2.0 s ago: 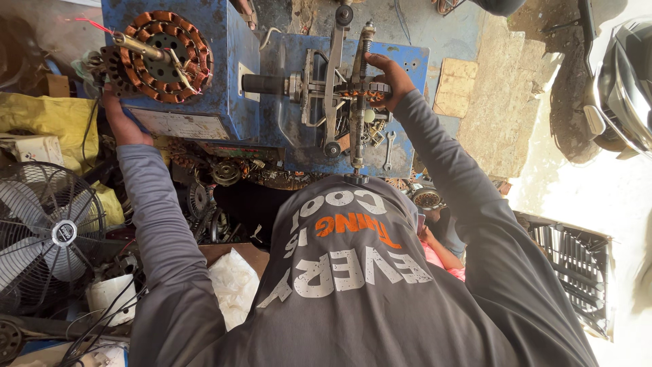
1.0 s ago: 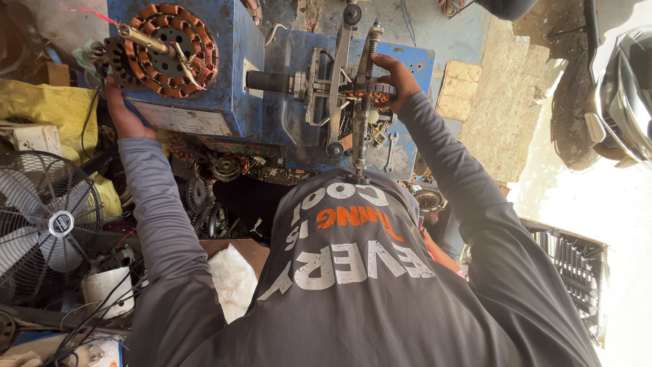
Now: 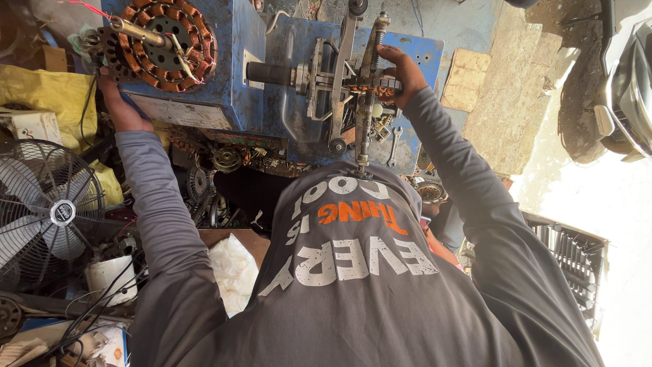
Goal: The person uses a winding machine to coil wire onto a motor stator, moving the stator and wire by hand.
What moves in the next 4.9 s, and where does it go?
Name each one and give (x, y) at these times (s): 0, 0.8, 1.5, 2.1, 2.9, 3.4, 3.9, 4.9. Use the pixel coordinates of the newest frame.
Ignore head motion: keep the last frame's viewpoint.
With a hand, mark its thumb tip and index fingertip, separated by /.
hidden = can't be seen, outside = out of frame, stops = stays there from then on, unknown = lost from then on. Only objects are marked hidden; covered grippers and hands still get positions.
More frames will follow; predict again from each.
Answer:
motor stator with copper coils on a steel shaft: (371, 88) (370, 84) (372, 83) (374, 85) (387, 70) (385, 77) (380, 78) (375, 78)
right hand: (384, 48)/(380, 46) (385, 47)/(382, 43) (388, 44)/(382, 42) (384, 47)/(380, 43) (398, 41)/(390, 27) (394, 45)/(385, 33) (397, 44)/(386, 33) (387, 40)/(386, 39)

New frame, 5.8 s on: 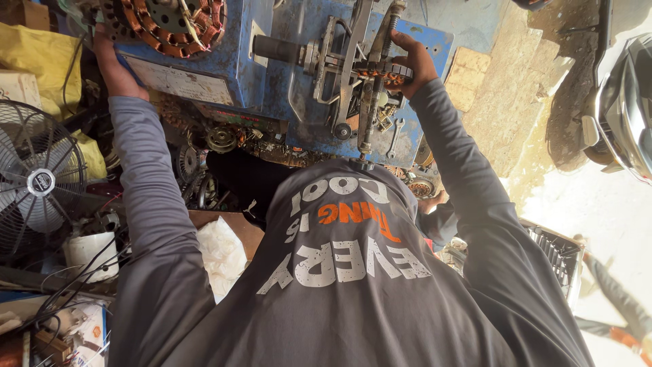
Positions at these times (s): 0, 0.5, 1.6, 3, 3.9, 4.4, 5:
motor stator with copper coils on a steel shaft: (382, 72) (380, 70) (373, 76) (397, 80) stops
left hand: (99, 36)/(107, 14) (99, 35)/(109, 14) (100, 32)/(109, 9) (106, 78)/(95, 69) (398, 59)/(393, 53) (404, 64)/(402, 55) (405, 53)/(410, 38)
right hand: (400, 35)/(395, 34) (399, 36)/(392, 32) (379, 67)/(380, 37) (415, 97)/(431, 78) (431, 90)/(427, 78) (405, 88)/(430, 78) (398, 92)/(415, 67)

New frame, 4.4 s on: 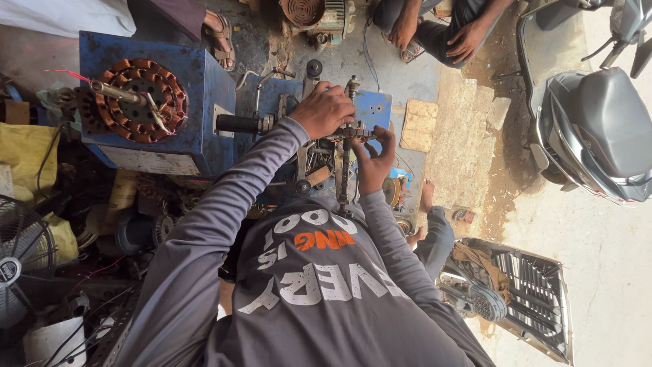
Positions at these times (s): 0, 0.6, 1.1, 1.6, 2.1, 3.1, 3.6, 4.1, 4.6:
motor stator with copper coils on a steel shaft: (349, 134) (346, 138) (350, 137) (350, 135) (350, 131) (335, 135) (335, 134) (331, 131) (324, 136)
left hand: (350, 123)/(348, 116) (349, 114)/(352, 102) (343, 98)/(348, 98) (343, 93)/(345, 95) (340, 85)/(349, 83) (346, 84)/(349, 81) (347, 84)/(351, 83) (238, 143)/(228, 136) (45, 125)/(50, 105)
right hand: (354, 142)/(374, 132) (346, 147)/(357, 126) (380, 130)/(364, 121) (375, 124)/(369, 127) (353, 132)/(364, 123) (349, 131)/(339, 129) (345, 129)/(334, 125) (341, 126)/(333, 98) (335, 134)/(318, 119)

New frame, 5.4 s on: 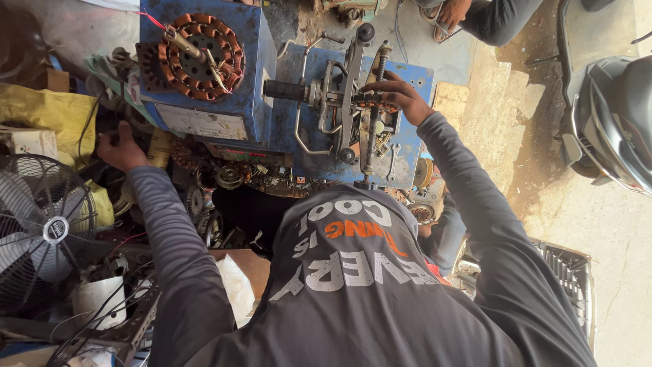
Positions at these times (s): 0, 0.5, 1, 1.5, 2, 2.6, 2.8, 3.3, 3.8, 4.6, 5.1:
motor stator with copper coils on a steel shaft: (375, 102) (376, 101) (375, 102) (377, 103) (376, 103) (378, 101) (377, 101) (376, 101) (388, 97) (390, 100) (393, 101)
left hand: (121, 121)/(123, 132) (186, 153)/(177, 160) (301, 148)/(299, 147) (302, 147)/(300, 146) (303, 147)/(300, 146) (303, 149)/(298, 148) (304, 149)/(299, 148) (304, 148)/(300, 149) (367, 96)/(373, 86) (394, 84)/(388, 75) (395, 111)/(391, 109)
right hand: (387, 99)/(366, 88) (387, 98)/(365, 85) (385, 99)/(363, 88) (387, 100)/(364, 87) (386, 100)/(363, 87) (386, 99)/(363, 88) (389, 97)/(369, 84) (361, 121)/(384, 103) (391, 109)/(411, 93) (392, 110)/(402, 91) (410, 90)/(397, 94)

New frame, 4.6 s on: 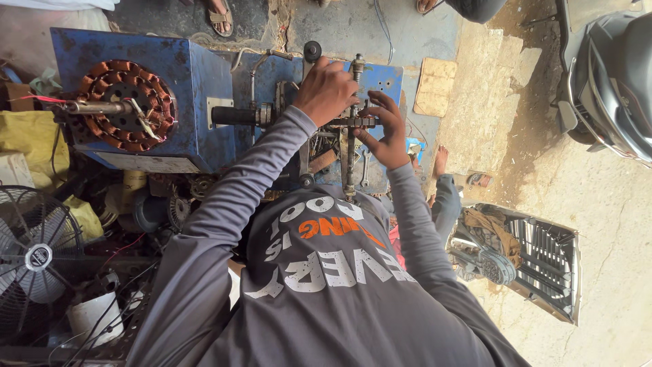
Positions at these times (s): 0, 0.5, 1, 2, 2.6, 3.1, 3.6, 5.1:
motor stator with copper coils on a steel shaft: (352, 121) (357, 119) (361, 131) (355, 128) (360, 102) (352, 102) (336, 126) (341, 116)
left hand: (356, 102)/(348, 93) (355, 139)/(350, 137) (337, 141)/(334, 137) (345, 73)/(340, 76) (331, 64)/(330, 63) (340, 61)/(337, 60) outside (262, 184)/(256, 176)
right hand: (355, 132)/(364, 110) (374, 107)/(361, 111) (349, 155)/(353, 142) (363, 132)/(376, 121) (361, 114)/(374, 95) (356, 111)/(376, 86) (348, 126)/(342, 114) (338, 90)/(343, 78)

